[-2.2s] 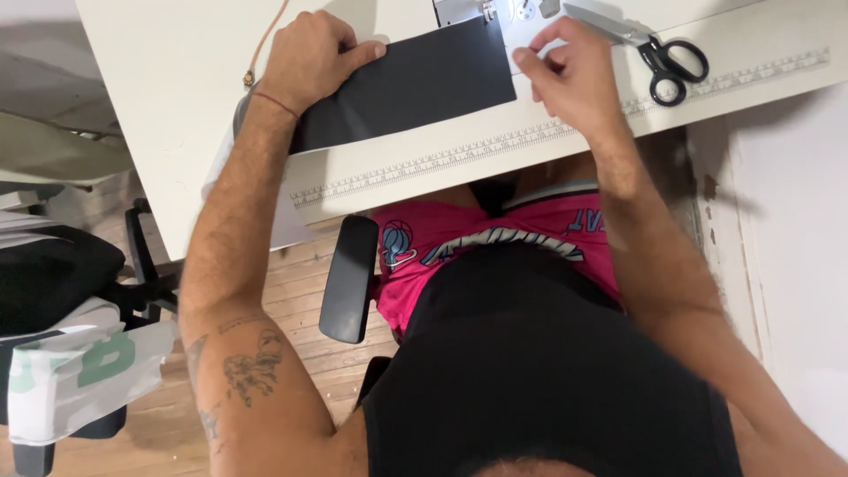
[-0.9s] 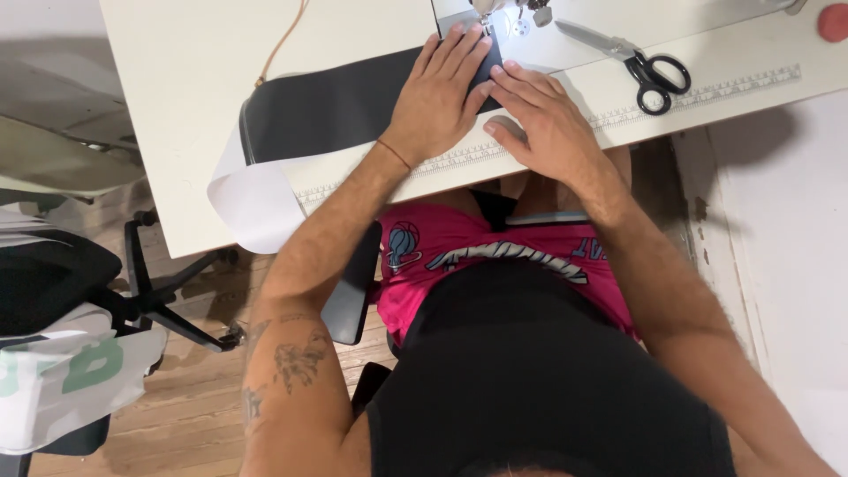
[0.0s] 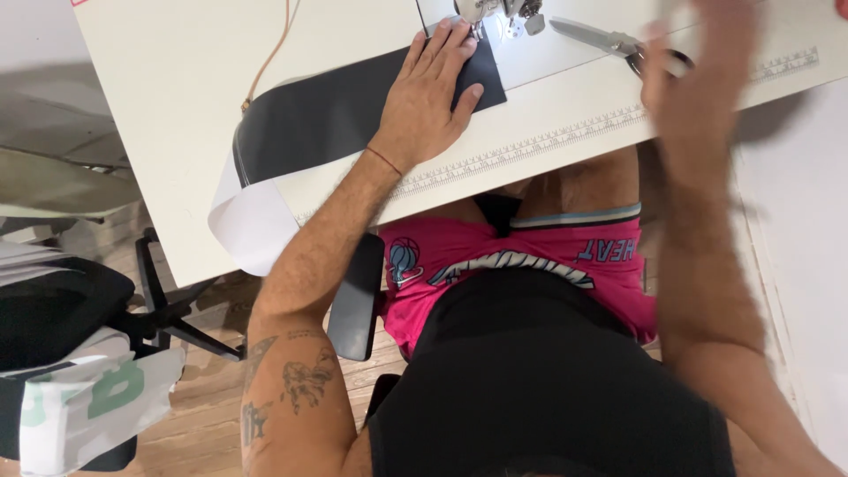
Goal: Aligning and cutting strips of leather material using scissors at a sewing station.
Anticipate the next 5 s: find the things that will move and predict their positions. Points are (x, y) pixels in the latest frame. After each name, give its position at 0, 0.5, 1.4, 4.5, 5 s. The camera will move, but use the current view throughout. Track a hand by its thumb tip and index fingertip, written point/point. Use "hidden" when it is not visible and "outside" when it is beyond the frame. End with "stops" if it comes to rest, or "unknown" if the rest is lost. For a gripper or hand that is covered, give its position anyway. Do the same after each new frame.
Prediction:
right hand: (662, 24)/outside (698, 40)/outside (483, 155)/(491, 92) (684, 58)/(716, 23) (688, 74)/(697, 51)

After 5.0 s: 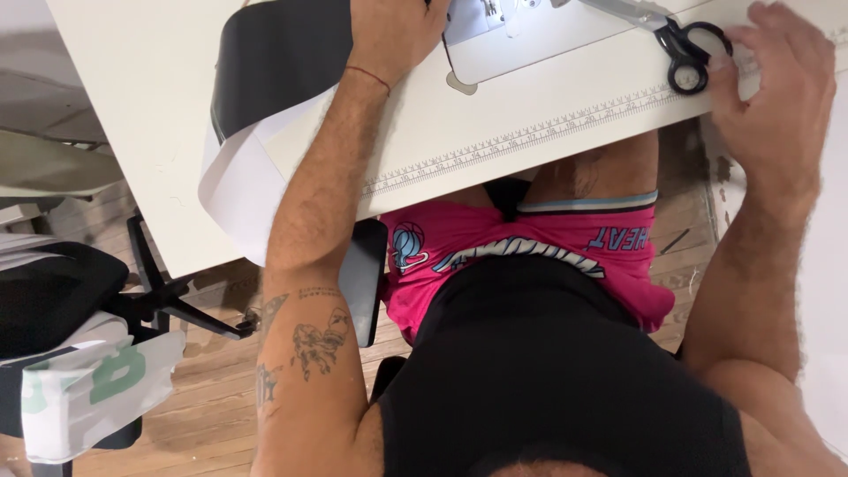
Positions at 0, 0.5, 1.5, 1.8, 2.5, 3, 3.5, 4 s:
black leather strip with white ends: hidden hidden (332, 62) (299, 57) (319, 68) (293, 72) (336, 107) (357, 128)
black-handled scissors: (662, 27) (657, 29) (456, 73) (452, 63) (448, 22) (518, 94) (661, 82) (586, 91)
right hand: (722, 58)/(735, 32) (679, 87)/(696, 47) (499, 81)/(475, 150) (490, 65)/(463, 133) (480, 30)/(455, 95) (525, 145)/(531, 167) (678, 129)/(695, 113) (570, 157)/(619, 151)

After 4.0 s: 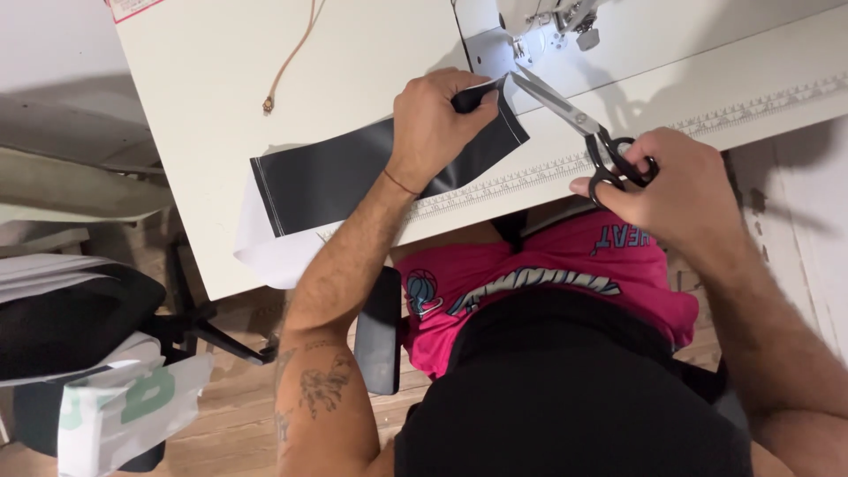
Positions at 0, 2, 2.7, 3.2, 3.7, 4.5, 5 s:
black leather strip with white ends: (376, 164) (373, 189) (372, 178) (349, 201) (236, 227) (465, 189) (398, 194)
black-handled scissors: (592, 131) hidden (779, 58) stops
left hand: (491, 98)/(490, 87) (492, 127)/(445, 75) (214, 258)/(204, 245) (232, 368)/(206, 375) outside (420, 172)/(410, 131) (521, 193)/(512, 150)
right hand: (578, 192)/(627, 187) (625, 168)/(624, 145) (402, 215)/(395, 181) (393, 205)/(391, 159) (463, 178)/(452, 142) (625, 103)/(623, 83) (615, 94)/(634, 35)

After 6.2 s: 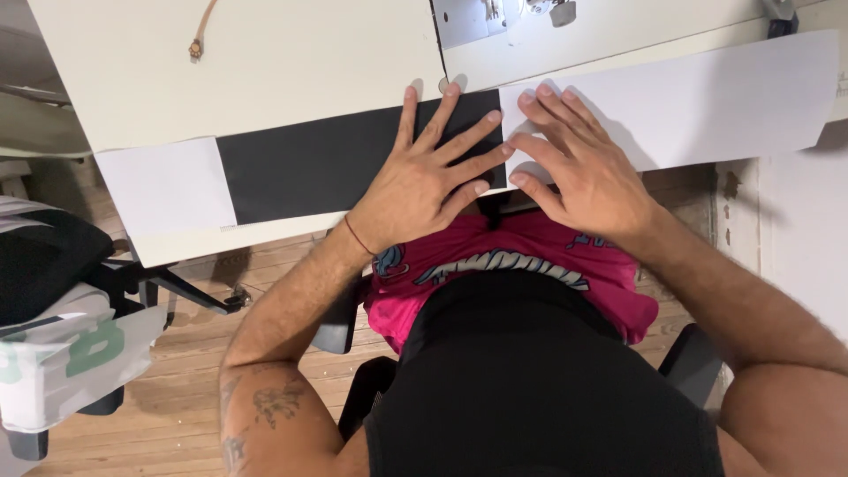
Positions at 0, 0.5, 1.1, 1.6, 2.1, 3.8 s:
black leather strip with white ends: (360, 159) (354, 134) (344, 106) (345, 107) (342, 114) (339, 95)
left hand: (490, 186)/(514, 141) (497, 211)/(517, 116) (496, 171)/(513, 76) (492, 176)/(509, 77) (491, 179)/(509, 83) (484, 184)/(507, 71)
right hand: (512, 178)/(511, 143) (504, 154)/(502, 76) (501, 117)/(500, 36) (507, 115)/(509, 37) (508, 107)/(519, 38) unknown

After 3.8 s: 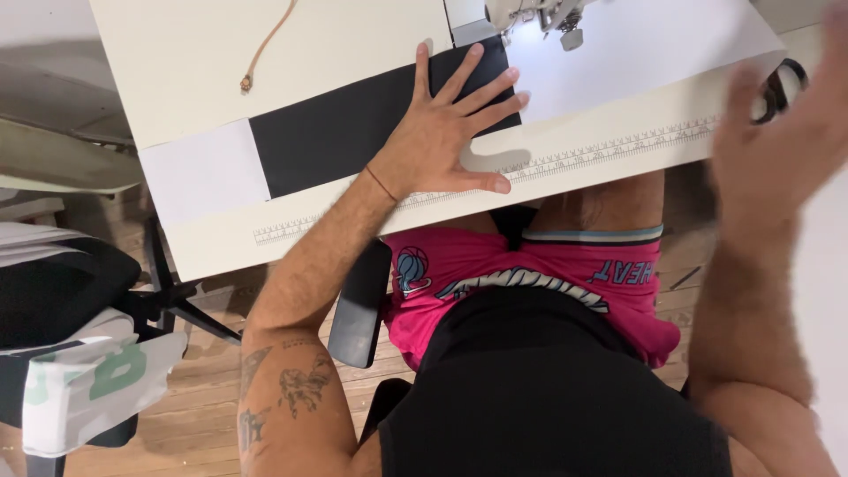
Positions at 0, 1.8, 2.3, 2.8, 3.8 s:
black leather strip with white ends: (378, 119) (362, 57) (348, 34) (343, 35) (332, 85)
black-handled scissors: (779, 82) (779, 82) (779, 82) (779, 82) (773, 50)
left hand: (508, 194)/(525, 96) (483, 119)/(506, 67) (469, 79)/(485, 51) (471, 66)/(483, 54) (444, 61)/(441, 17)

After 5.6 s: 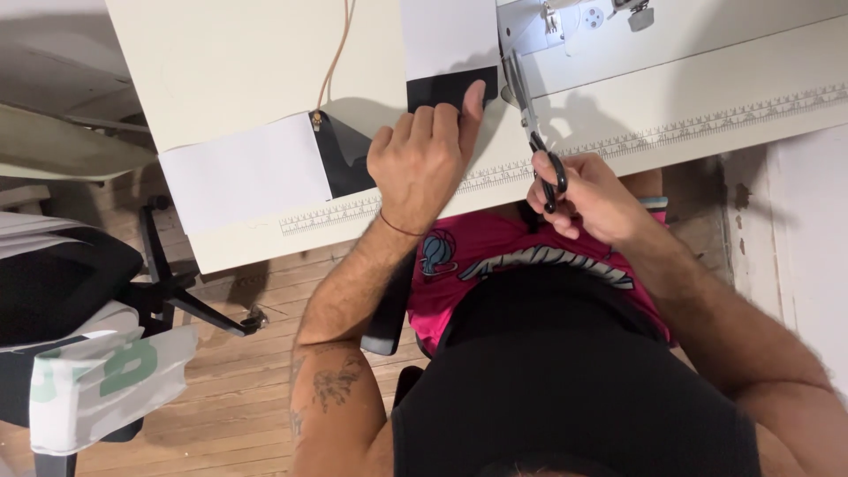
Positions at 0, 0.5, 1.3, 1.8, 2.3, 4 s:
black leather strip with white ends: (411, 126) (410, 131) (438, 157) (457, 172) (455, 174) outside
black-handled scissors: (533, 131) (527, 132) (576, 175) (560, 180) (543, 168) hidden
left hand: (482, 88)/(445, 146) (483, 98)/(445, 150) (453, 85)/(402, 80) (473, 92)/(429, 110) (473, 94)/(436, 106) outside
right hand: (536, 161)/(546, 208) (526, 164)/(547, 205) (576, 215)/(569, 240) (574, 198)/(586, 263) (555, 184)/(577, 251) unknown

